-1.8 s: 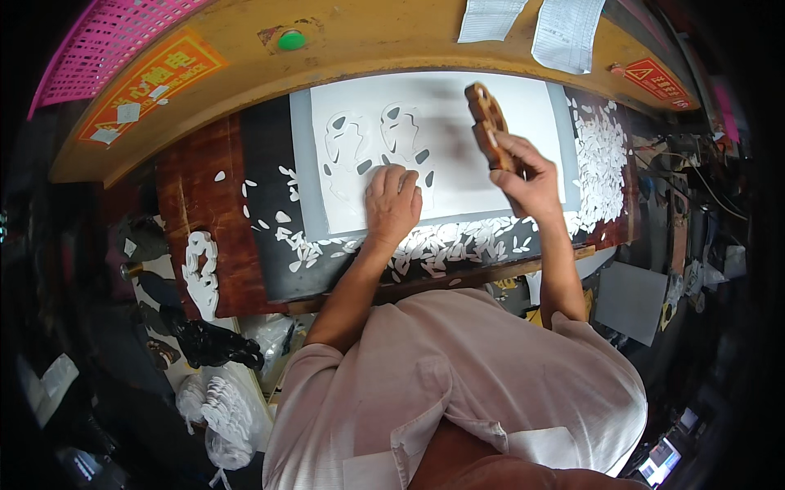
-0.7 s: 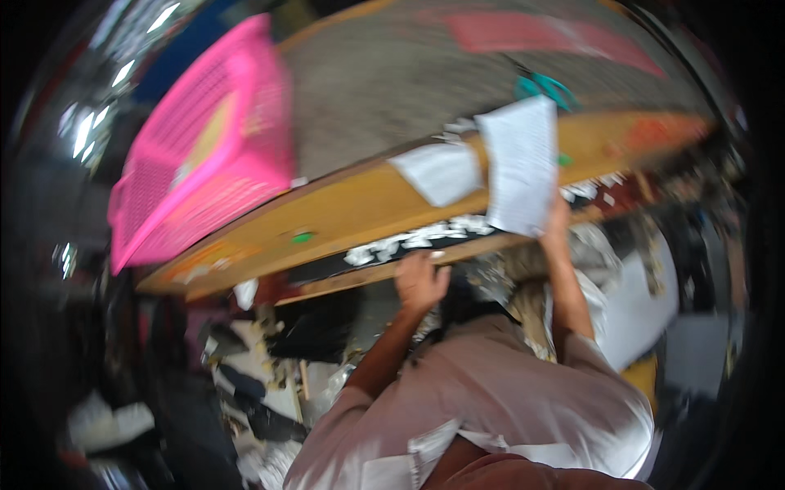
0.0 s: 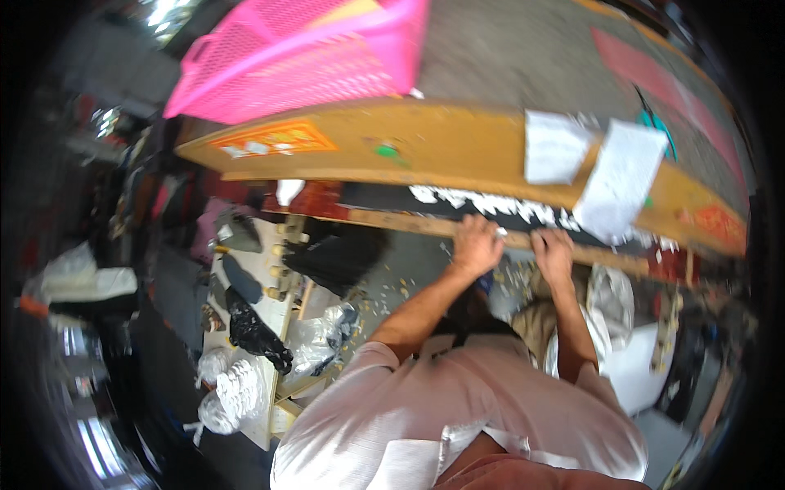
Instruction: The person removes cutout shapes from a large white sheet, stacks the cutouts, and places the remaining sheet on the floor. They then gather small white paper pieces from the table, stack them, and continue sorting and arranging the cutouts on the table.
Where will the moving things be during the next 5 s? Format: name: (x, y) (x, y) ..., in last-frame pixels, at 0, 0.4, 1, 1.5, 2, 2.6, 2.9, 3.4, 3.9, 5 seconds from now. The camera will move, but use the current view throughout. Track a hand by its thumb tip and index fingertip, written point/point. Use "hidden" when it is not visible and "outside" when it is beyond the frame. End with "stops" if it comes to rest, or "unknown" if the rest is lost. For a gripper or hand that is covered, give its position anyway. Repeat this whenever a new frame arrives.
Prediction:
brown cutting die: hidden (511, 194) (468, 152) (536, 157) (641, 251) hidden hidden hidden (546, 114) (599, 139)
sliding wooden press table: (491, 208) (484, 235) (482, 250) (482, 250) (482, 250) (587, 440) (447, 470) (127, 294) (496, 188) (496, 188)
left hand: (499, 238)/(493, 230) (484, 252)/(483, 252) (449, 189)/(450, 177) (478, 197)/(479, 190) (600, 281)/(603, 273) outside unknown
right hand: (537, 235)/(538, 233) (528, 247)/(535, 235) (469, 164)/(474, 150) (528, 184)/(534, 167) (626, 276)/(630, 261) unknown

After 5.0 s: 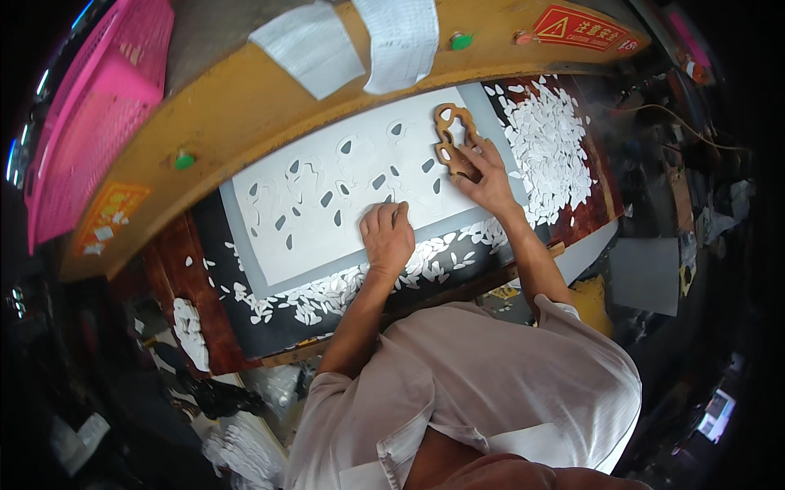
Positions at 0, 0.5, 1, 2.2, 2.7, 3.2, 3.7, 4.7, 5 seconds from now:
brown cutting die: (457, 140) (447, 135) hidden (475, 197) (571, 211) (570, 229) (565, 240) (567, 200) (554, 205)
sliding wooden press table: (374, 220) (364, 207) (342, 182) (373, 251) stops
left hand: (405, 221)/(406, 205) (398, 234)/(400, 222) (414, 191)/(405, 192) (454, 257)/(448, 234) (461, 274)/(459, 255) (454, 277)/(454, 259) (454, 277)/(453, 258) (452, 281)/(449, 262) (449, 286)/(448, 266)
right hand: (461, 176)/(463, 149) (479, 159)/(496, 129) (447, 183)/(444, 172) (472, 228)/(479, 192) (561, 204)/(563, 176) (594, 227)/(575, 211) (588, 226)/(569, 222) (572, 196)/(561, 181) (578, 200)/(556, 191)

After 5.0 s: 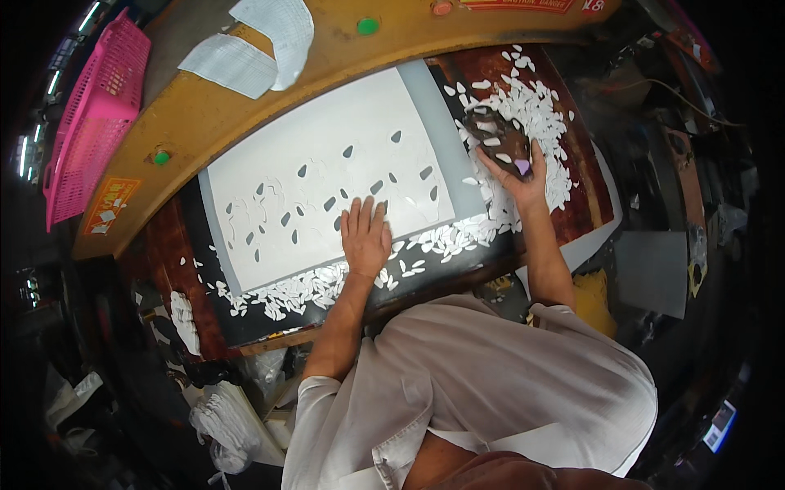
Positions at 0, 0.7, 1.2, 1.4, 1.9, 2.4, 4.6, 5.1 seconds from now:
brown cutting die: (499, 141) (459, 122) (461, 132) (470, 129) stops
left hand: (385, 224)/(382, 203) (381, 224)/(377, 203) (376, 228)/(376, 208) (409, 256)/(407, 236) (404, 280)/(399, 275) (419, 246)/(426, 256) (382, 214)/(380, 221) (340, 202)/(340, 201)
right hand: (532, 138)/(507, 131) (463, 147)/(466, 136) (456, 173)/(468, 167) (519, 218)/(522, 211) (432, 212)/(416, 201) (428, 235)/(417, 223) (417, 236)/(414, 235) (369, 197)/(364, 189)

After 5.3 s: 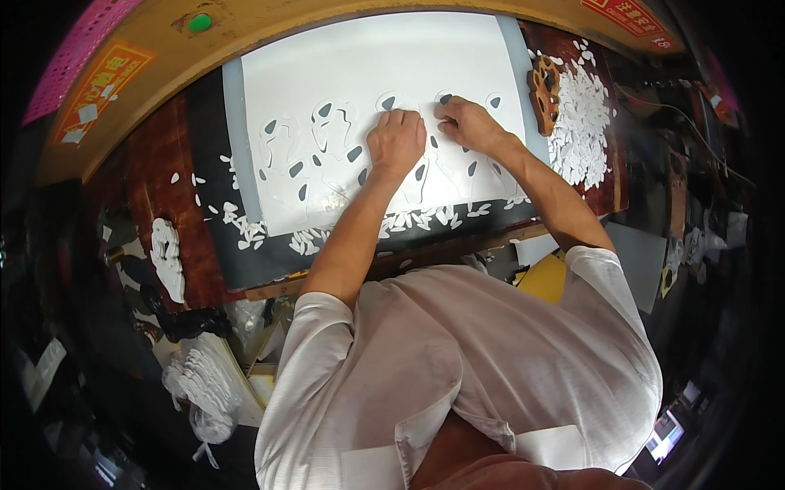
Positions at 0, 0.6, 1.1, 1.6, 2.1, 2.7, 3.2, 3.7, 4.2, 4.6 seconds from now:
large white sheet: (383, 108) (383, 108) (377, 113) (381, 117) (393, 119) (389, 122) (389, 120) (389, 120) (398, 123) (388, 131)
left hand: (416, 121)/(413, 120) (443, 206)/(442, 211) (462, 202)/(458, 222) (452, 213)/(453, 227) (453, 217)/(458, 223) (430, 199)/(430, 201) (444, 201)/(439, 195) (429, 199)/(430, 195) (409, 205)/(405, 202) (387, 225)/(382, 222)
right hand: (444, 125)/(440, 117) (444, 130)/(434, 113) (457, 177)/(436, 162) (452, 181)/(431, 163) (456, 190)/(442, 174) (454, 192)/(445, 186) (453, 186)/(443, 181) (449, 187)/(450, 187) (455, 155)/(448, 129) (448, 161)/(444, 145)

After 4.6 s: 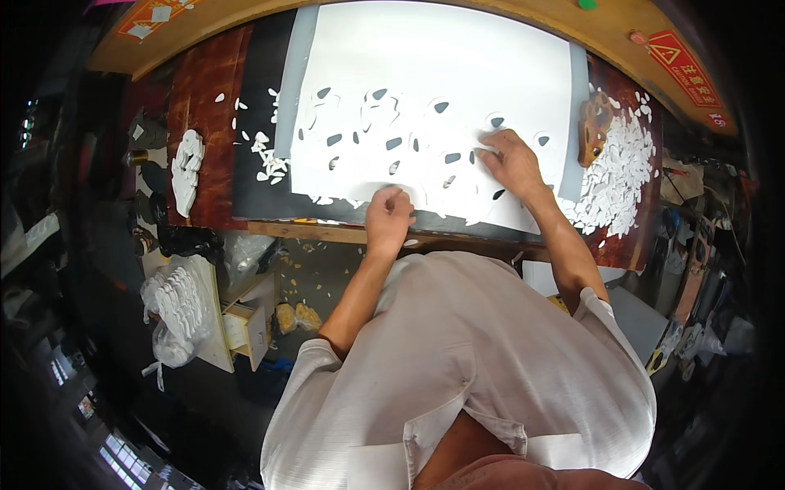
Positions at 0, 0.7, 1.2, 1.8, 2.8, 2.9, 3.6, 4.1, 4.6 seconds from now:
large white sheet: (435, 108) (417, 107) (422, 107) (427, 100) (430, 93) stops
left hand: (405, 194)/(402, 191) (400, 198)/(405, 201) (402, 196)/(406, 198) (427, 146)/(418, 116) (414, 160)/(402, 132) (412, 165)/(402, 135) (359, 146)/(357, 135) (358, 157)/(355, 143) (344, 168)/(339, 156)
right hand: (483, 154)/(484, 139) (432, 179)/(422, 164) (432, 182)/(431, 179) (432, 202)/(423, 196) (418, 149)/(423, 145) (419, 156)/(423, 152) (386, 109)/(386, 94) (374, 119)/(372, 110) (350, 170)/(351, 168)

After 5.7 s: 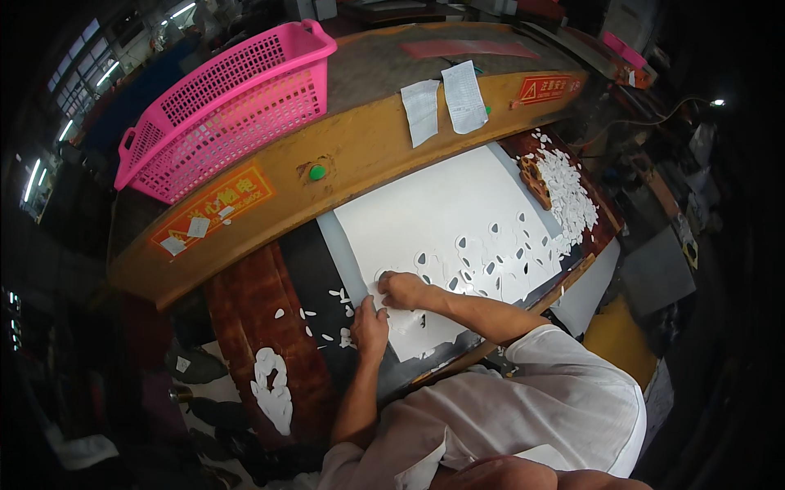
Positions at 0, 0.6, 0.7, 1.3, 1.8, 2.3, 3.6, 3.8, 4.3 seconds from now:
large white sheet: (444, 239) (440, 241) (442, 241) (447, 238) (449, 241) (443, 256) stops
left hand: (382, 311)/(369, 297) (381, 309)/(368, 294) (382, 309)/(368, 295) (382, 308)/(369, 295) (381, 307)/(367, 293) (379, 311)/(377, 316) (392, 319)/(392, 325) (393, 325)/(396, 325) (387, 329)/(387, 329)
right hand: (386, 302)/(386, 293) (388, 298)/(383, 292) (392, 301)/(388, 295) (388, 301)/(384, 293) (391, 304)/(383, 295) (393, 290)/(388, 287) (434, 343)/(426, 344) (409, 336)/(400, 326) (446, 367)/(438, 370)

